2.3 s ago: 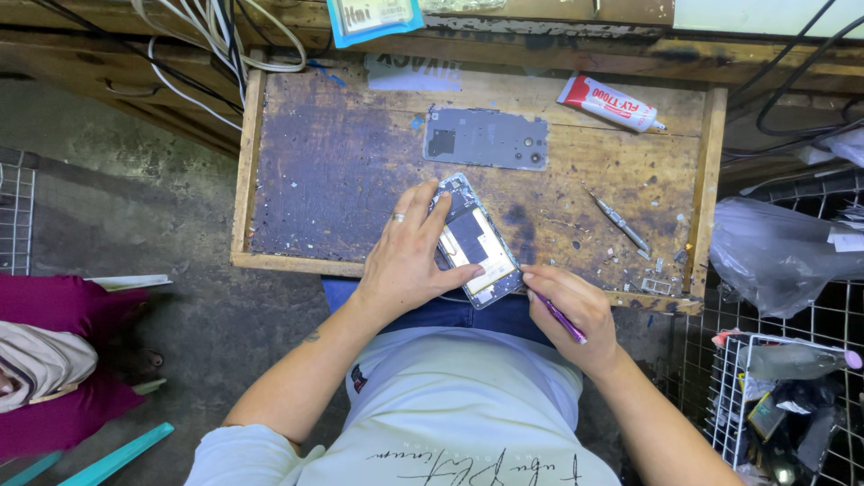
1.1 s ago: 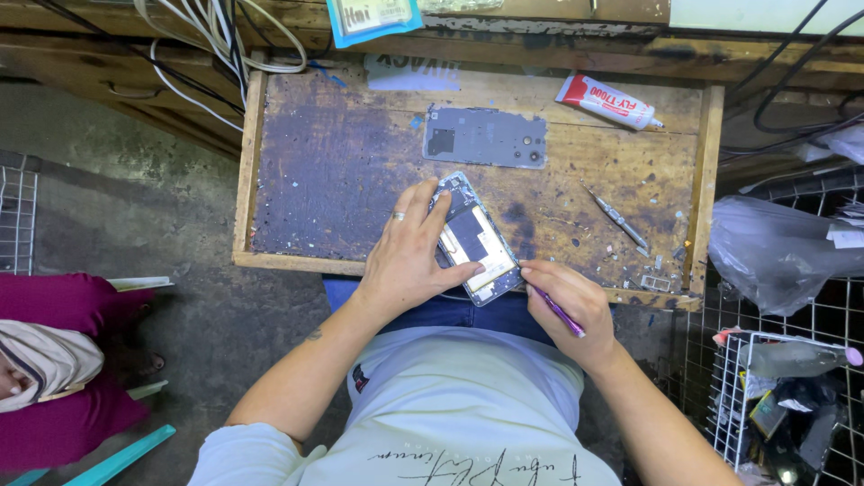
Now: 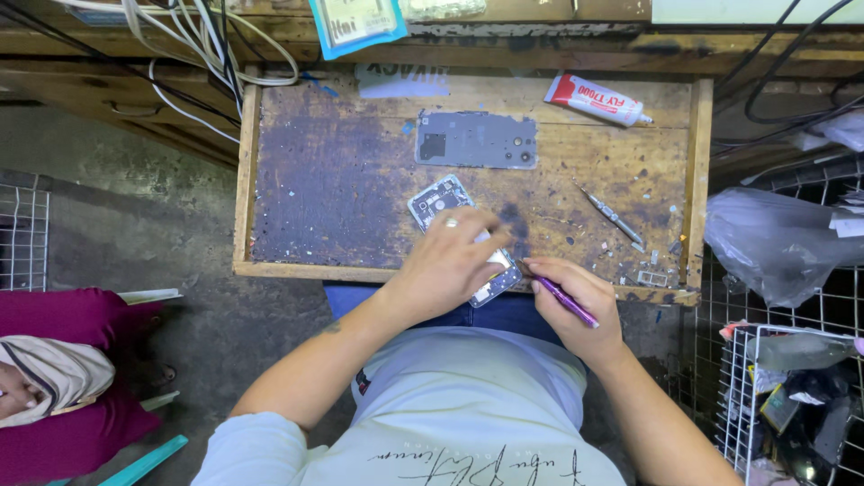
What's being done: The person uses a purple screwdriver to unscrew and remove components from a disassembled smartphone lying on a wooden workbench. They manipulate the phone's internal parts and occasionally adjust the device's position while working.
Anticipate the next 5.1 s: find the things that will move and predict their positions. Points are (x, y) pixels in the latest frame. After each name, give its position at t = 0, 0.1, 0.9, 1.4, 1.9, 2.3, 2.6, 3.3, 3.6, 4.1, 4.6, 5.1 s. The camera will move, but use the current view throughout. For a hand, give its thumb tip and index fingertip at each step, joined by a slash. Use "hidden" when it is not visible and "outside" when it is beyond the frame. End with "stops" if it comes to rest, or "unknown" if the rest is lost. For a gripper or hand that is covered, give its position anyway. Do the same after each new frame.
purple screwdriver: (563, 298) (574, 299) (533, 285) (539, 283) (553, 294) (548, 297) (543, 298) (544, 294) (543, 294) (541, 293) (543, 291) (537, 276)
left hand: (498, 272)/(503, 236) (508, 269)/(515, 254) (509, 235)/(505, 225) (281, 185)/(264, 162) (468, 259)/(438, 194) (469, 259)/(439, 193) (469, 260)/(440, 195) (469, 259)/(438, 196) (469, 259)/(438, 195) (469, 260)/(440, 196) (468, 258)/(438, 194) (469, 252)/(446, 194)
right hand: (538, 286)/(535, 267) (543, 282)/(543, 264) (515, 267)/(524, 245) (528, 255)/(534, 243) (524, 277)/(524, 261) (522, 280)/(521, 265) (521, 281)/(514, 265) (520, 279)/(512, 262) (519, 280)/(511, 263) (518, 278)/(510, 261) (517, 275)/(510, 258) (512, 266)/(510, 247)

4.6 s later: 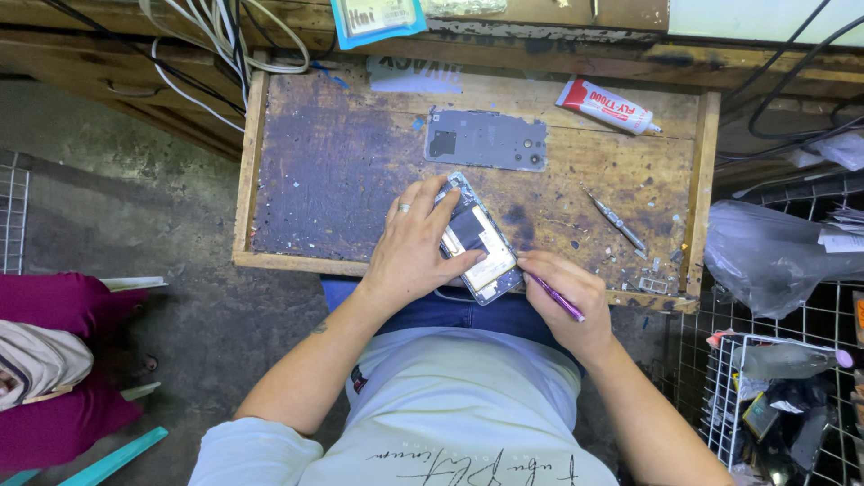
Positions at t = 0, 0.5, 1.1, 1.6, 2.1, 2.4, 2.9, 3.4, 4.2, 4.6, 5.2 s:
purple screwdriver: (555, 296) (549, 280) (578, 274) (562, 281) (541, 278) (527, 284) (563, 269) (509, 287) (619, 167) (685, 170) outside
opened smartphone: (473, 240) (474, 240) (478, 241) (478, 241) (478, 241) (478, 241) (478, 241) (478, 233) (480, 213) stops
red and white glue tube: (607, 107) (607, 107) (607, 107) (607, 107) (607, 107) (607, 107) (607, 107) (607, 107) (615, 107) (679, 102) outside
left hand: (480, 259)/(452, 192) (482, 253)/(461, 193) (517, 254)/(512, 250) (511, 222)/(504, 209) (260, 188)/(254, 189) (235, 170)/(229, 163) (399, 223)/(386, 187) (411, 215)/(407, 179) (429, 111)/(414, 69) (398, 126)/(381, 87) (363, 129)/(347, 103)
right hand: (529, 278)/(523, 261) (524, 269)/(523, 249) (552, 260)/(547, 240) (536, 264)/(536, 246) (521, 253)/(527, 244) (523, 253)/(526, 245) (559, 242)/(566, 225) (502, 283)/(518, 231) (618, 142)/(630, 115) (685, 140)/(705, 125) outside

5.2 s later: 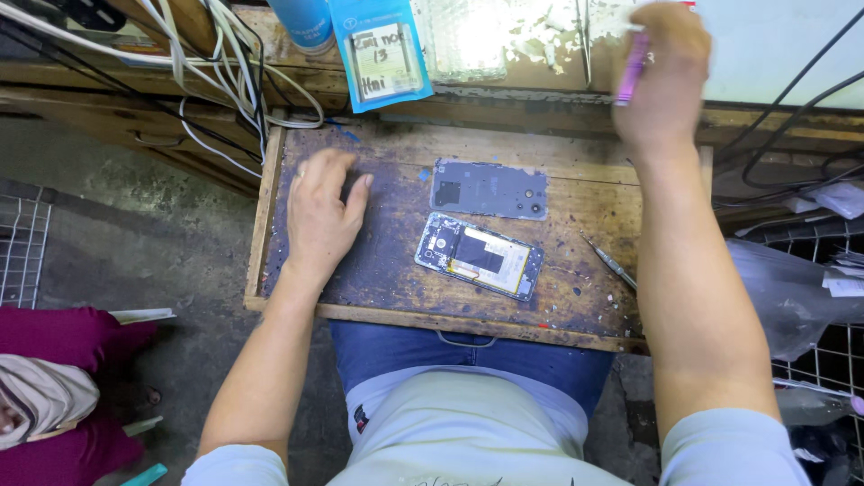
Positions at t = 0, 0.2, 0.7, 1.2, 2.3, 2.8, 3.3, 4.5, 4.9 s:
purple screwdriver: (632, 66) (554, 45) (612, 43) (651, 54) (533, 288) (568, 256) (578, 245) (578, 223) (581, 220)
opened smartphone: (478, 257) (478, 257) (478, 257) (478, 257) (479, 245) (484, 224) stops
red and white glue tube: (679, 16) (686, 44) stops
blue labelled parts packet: (379, 51) (379, 45) (401, 9) (419, 16) stops
grey phone back cover: (489, 190) (489, 190) (489, 190) (489, 190) (496, 162) stops
left hand: (369, 181)/(354, 157) (395, 131)/(363, 77) (430, 71)/(404, 19) (400, 88)/(373, 48) (463, 184)/(467, 145) (387, 166)/(377, 164) (293, 209)/(254, 170) (436, 250)/(432, 186) (434, 251)/(430, 185)
right hand: (638, 49)/(636, 31) (577, 24)/(565, 23) (639, 26)/(630, 14) (666, 39)/(671, 31) (509, 286)/(519, 243) (549, 237)/(550, 216) (594, 221)/(589, 212) (554, 224)/(552, 209) (552, 223)/(550, 209)

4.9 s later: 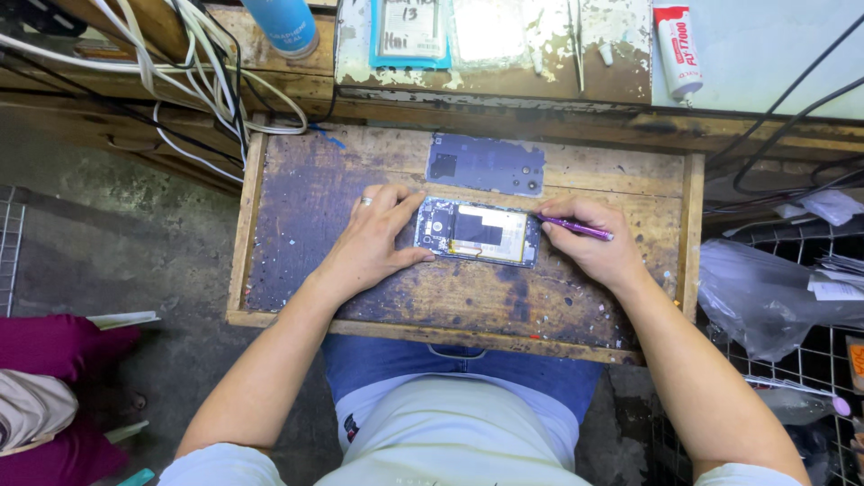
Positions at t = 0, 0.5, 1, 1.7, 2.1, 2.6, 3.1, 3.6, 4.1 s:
purple screwdriver: (575, 227) (573, 228) (561, 221) (564, 221) (561, 220) (556, 221) (565, 223) stops
right hand: (547, 229)/(544, 215) (543, 231)/(542, 218) (530, 224)/(530, 212) stops

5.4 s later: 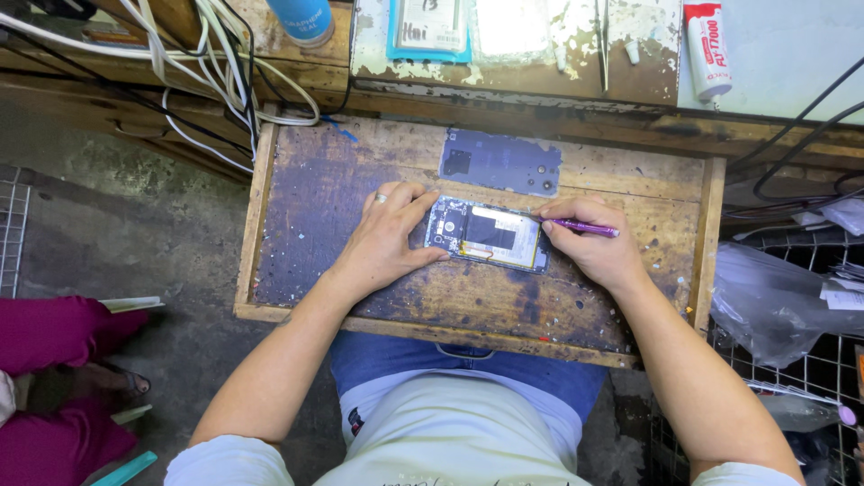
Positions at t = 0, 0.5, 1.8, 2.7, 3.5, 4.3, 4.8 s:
purple screwdriver: (581, 225) (583, 225) (583, 218) (577, 220) (558, 252) (586, 239) (555, 259)
left hand: (442, 260)/(436, 192) (444, 261)/(437, 193) (520, 213)/(517, 211) (512, 210)/(509, 207) (495, 187)/(489, 185) (203, 224)/(185, 216) (425, 242)/(406, 222)
right hand: (546, 229)/(545, 220) (546, 227)/(546, 218) (552, 216)/(550, 203) (549, 218)/(546, 202) (535, 239)/(523, 225) (550, 221)/(550, 202) (526, 280)/(541, 215)

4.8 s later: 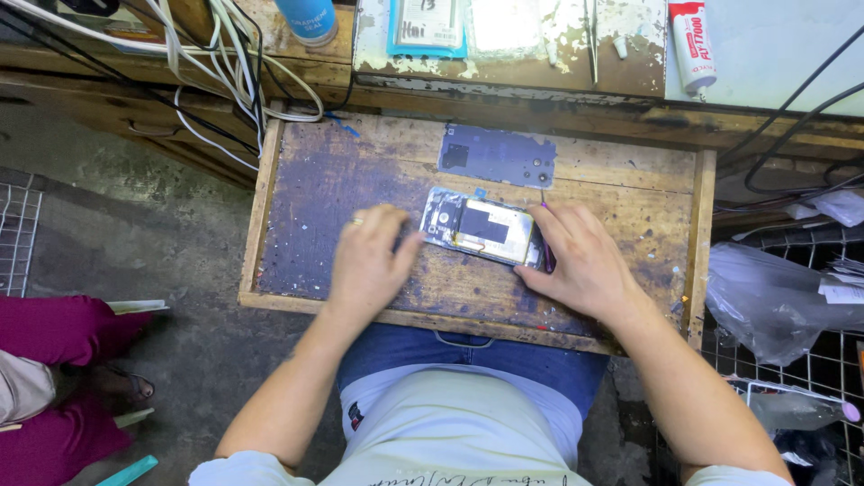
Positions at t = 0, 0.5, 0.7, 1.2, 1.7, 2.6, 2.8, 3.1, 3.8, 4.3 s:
purple screwdriver: (548, 250) (529, 252) (532, 225) (540, 231) (537, 230) (536, 232) (533, 230) (536, 229) (526, 229) (536, 230)
opened smartphone: (481, 227) (466, 234) (470, 240) stops
left hand: (420, 234)/(401, 215) (452, 251)/(409, 199) (460, 258)/(410, 202) (457, 274)/(416, 204) (455, 276)/(422, 208) stops
right hand: (520, 271)/(534, 206) (529, 248)/(525, 210) (540, 241)/(532, 200) (533, 244)/(520, 224) (523, 241)/(516, 223) (519, 241)/(515, 224) (519, 241)/(511, 220) (520, 239)/(513, 222) (512, 237)/(504, 219) (521, 235)/(515, 219)

